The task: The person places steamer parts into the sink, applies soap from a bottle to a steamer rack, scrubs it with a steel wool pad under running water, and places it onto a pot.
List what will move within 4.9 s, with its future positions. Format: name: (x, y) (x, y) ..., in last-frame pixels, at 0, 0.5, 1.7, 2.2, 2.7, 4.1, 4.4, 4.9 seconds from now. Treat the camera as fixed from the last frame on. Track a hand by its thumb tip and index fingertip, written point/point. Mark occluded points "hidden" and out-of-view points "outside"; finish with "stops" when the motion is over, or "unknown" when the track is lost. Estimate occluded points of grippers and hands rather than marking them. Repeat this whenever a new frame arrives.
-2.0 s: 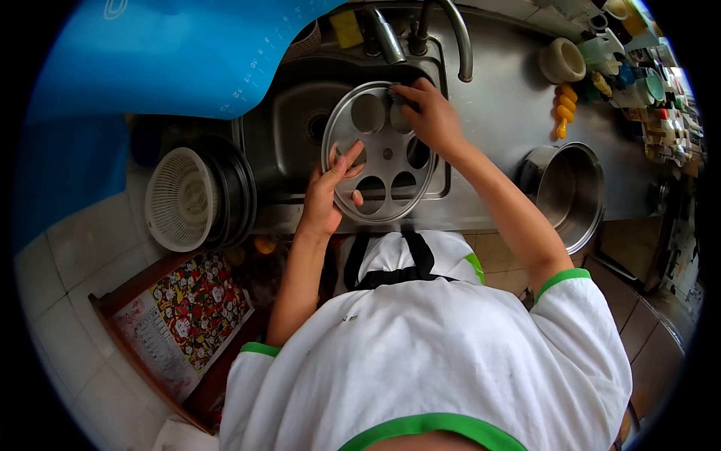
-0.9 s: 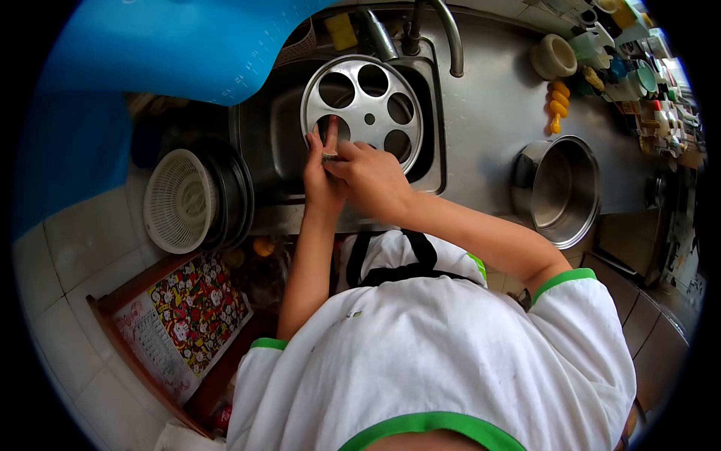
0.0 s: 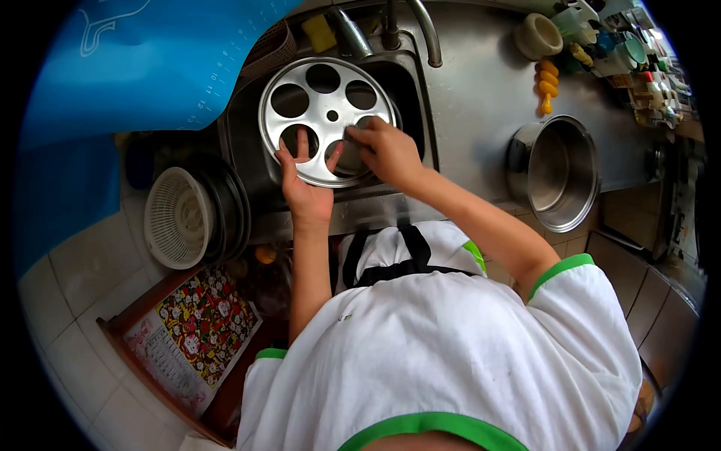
round steel steamer rack with holes: (329, 117) (330, 120) (367, 133) (360, 139) (369, 139) (381, 148) stops
steel wool pad: (356, 131) (355, 171) (395, 103) (357, 176) (349, 142) (358, 95) (339, 110) (326, 123)
left hand: (276, 149)/(284, 125) (274, 147)/(282, 124) (333, 145)/(322, 149) (325, 145)/(337, 137) (334, 157)/(349, 143) (349, 162)/(347, 140) (351, 160)/(348, 138) (357, 159)/(356, 139)
right hand: (364, 148)/(351, 130) (376, 182)/(363, 164) (398, 123)/(393, 105) (365, 193)/(354, 168) (356, 147)/(353, 133) (367, 98)/(358, 91) (354, 109)/(341, 101) (343, 120)/(335, 110)

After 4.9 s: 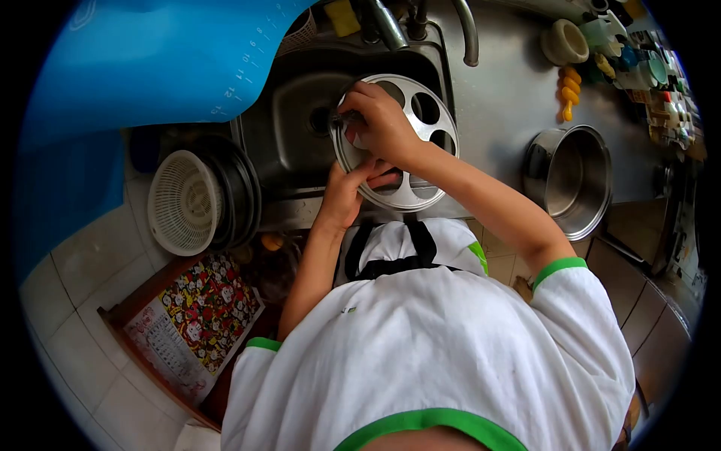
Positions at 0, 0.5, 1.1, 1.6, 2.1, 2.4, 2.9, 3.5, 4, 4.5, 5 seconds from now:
round steel steamer rack with holes: (397, 143) (397, 154) (386, 157) (350, 132) (350, 122) (354, 121) (346, 110) (353, 117) stops
steel wool pad: (341, 115) (344, 122) (370, 91) (411, 87) (418, 102) (407, 80) (407, 86) (396, 77) (381, 100) (396, 75) (404, 142)
left hand: (373, 156)/(372, 134) (359, 145)/(358, 126) (354, 145)/(353, 124) (304, 147)/(294, 122) (296, 138)/(290, 118) (301, 142)/(298, 123) (302, 140)/(300, 122) (307, 145)/(307, 124) (310, 146)/(309, 126) (317, 147)/(315, 127) (311, 145)/(309, 125)
right hand: (360, 113)/(352, 102) (355, 125)/(340, 120) (368, 104)/(355, 95) (407, 94)/(403, 84) (404, 108)/(410, 94) (401, 90)/(404, 79) (399, 94)/(401, 86) (408, 105)/(395, 86) (399, 115)/(382, 97) (405, 98)/(389, 76) (417, 159)/(403, 133)

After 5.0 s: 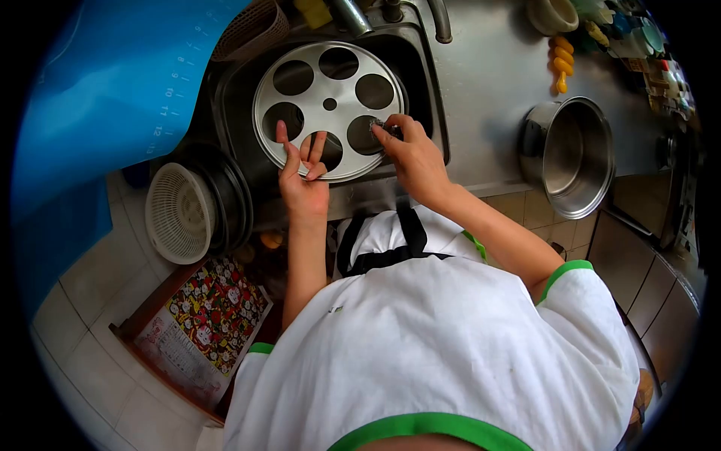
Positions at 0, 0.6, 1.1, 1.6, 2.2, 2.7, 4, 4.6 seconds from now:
round steel steamer rack with holes: (329, 107) (325, 107) (325, 108) (322, 106) (331, 105) (333, 128) (329, 114) (311, 92)
steel wool pad: (381, 129) (377, 113) (390, 111) (383, 90) (398, 72) (382, 66) (381, 107) (369, 102)
left hand: (285, 144)/(282, 124) (285, 141)/(284, 122) (283, 143)/(280, 125) (281, 138)/(278, 121) (301, 153)/(312, 127) (263, 133)/(279, 110) (279, 142)/(275, 122) (264, 129)/(258, 108)
right hand: (397, 145)/(379, 119) (390, 138)/(368, 117) (385, 128)/(384, 105) (380, 105)/(378, 90) (391, 90)/(389, 65) (374, 85)/(367, 63) (383, 125)/(374, 104) (370, 121)/(365, 101)

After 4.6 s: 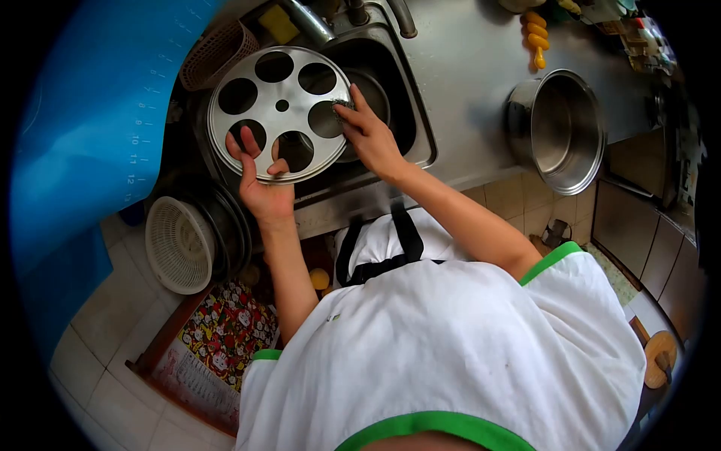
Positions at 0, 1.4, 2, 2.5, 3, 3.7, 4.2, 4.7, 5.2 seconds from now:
round steel steamer rack with holes: (282, 109) (298, 110) (295, 97) (291, 97) (296, 128) (267, 141) (273, 152) (282, 162) (276, 148)
steel wool pad: (342, 109) (358, 91) (352, 121) (356, 95) (346, 82) (320, 121) (315, 128) (318, 109) (307, 93)
left hand: (241, 154)/(232, 135) (250, 147)/(244, 128) (253, 136)/(247, 116) (250, 137)/(245, 117) (250, 159)/(266, 141) (262, 180)/(253, 167) (272, 189)/(259, 178) (270, 201)/(261, 183) (277, 183)/(261, 172)
right hand: (347, 129)/(338, 109) (359, 102)/(353, 87) (355, 116)/(351, 109) (353, 93)/(349, 86) (348, 86)/(338, 75) (322, 118)/(320, 105) (313, 115)/(309, 108) (307, 100)/(301, 104) (312, 88)/(309, 84)

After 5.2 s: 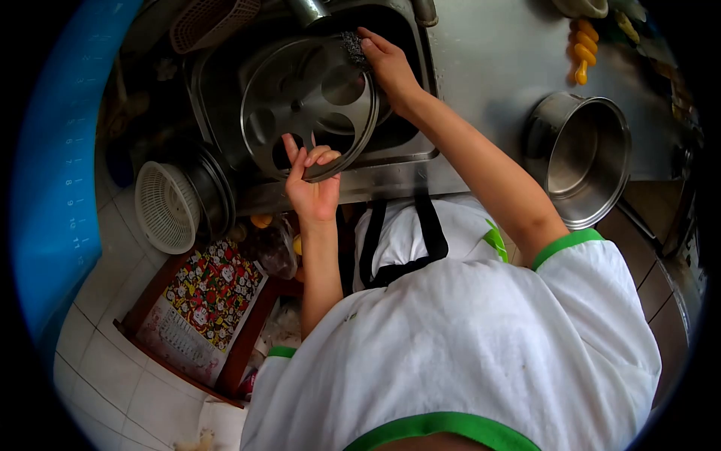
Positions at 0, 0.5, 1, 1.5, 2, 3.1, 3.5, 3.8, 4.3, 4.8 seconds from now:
round steel steamer rack with holes: (304, 107) (313, 108) (359, 135) (323, 101) (330, 94) (349, 71) (359, 65) (343, 100) (332, 113) (330, 106)
steel wool pad: (355, 48) (367, 60) (300, 71) (378, 69) (336, 91) (373, 9) (356, 43) (340, 84) (364, 59) (363, 46)
left hand: (299, 150)/(281, 132) (306, 157)/(293, 126) (305, 159)/(317, 122) (308, 141)/(294, 114) (321, 129)/(306, 101) (321, 113)/(315, 81) (325, 102)/(323, 72) (316, 140)/(311, 107) (310, 162)/(300, 125) (308, 159)/(302, 120)
right hand: (364, 46)/(358, 39) (368, 57)/(366, 40) (311, 65)/(290, 55) (380, 79)/(381, 59) (344, 93)/(341, 77) (375, 8)/outside (358, 59)/(347, 35) (350, 97)/(336, 75) (370, 67)/(361, 45) (371, 56)/(369, 37)

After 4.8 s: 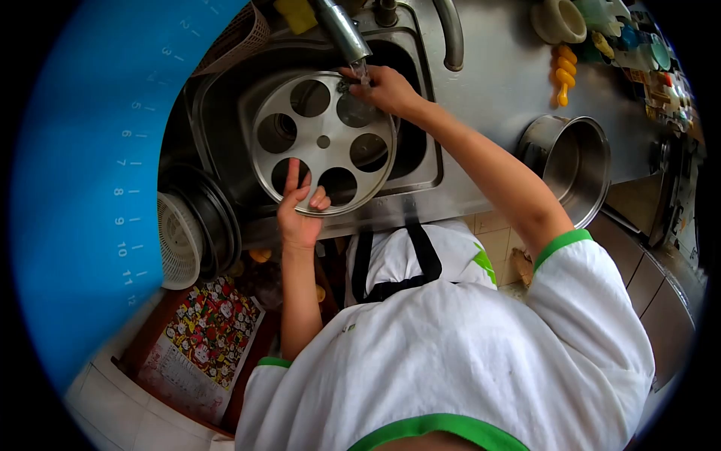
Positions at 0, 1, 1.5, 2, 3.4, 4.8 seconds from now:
round steel steamer rack with holes: (323, 142) (383, 167) (315, 133) (294, 119) (335, 148) (315, 124)
steel wool pad: (351, 83) (348, 103) (366, 87) (358, 108) (355, 86) (381, 108)
left hand: (306, 193)/(297, 156) (326, 170)/(344, 143) (283, 171)/(281, 137) (291, 167)/(276, 138) (273, 150)/(291, 140) (294, 163)/(289, 146)
right hand: (360, 93)/(356, 74) (360, 111)/(340, 101) (362, 97)/(355, 87) (354, 108)/(353, 96) (350, 85)/(347, 73) (374, 114)/(373, 99)

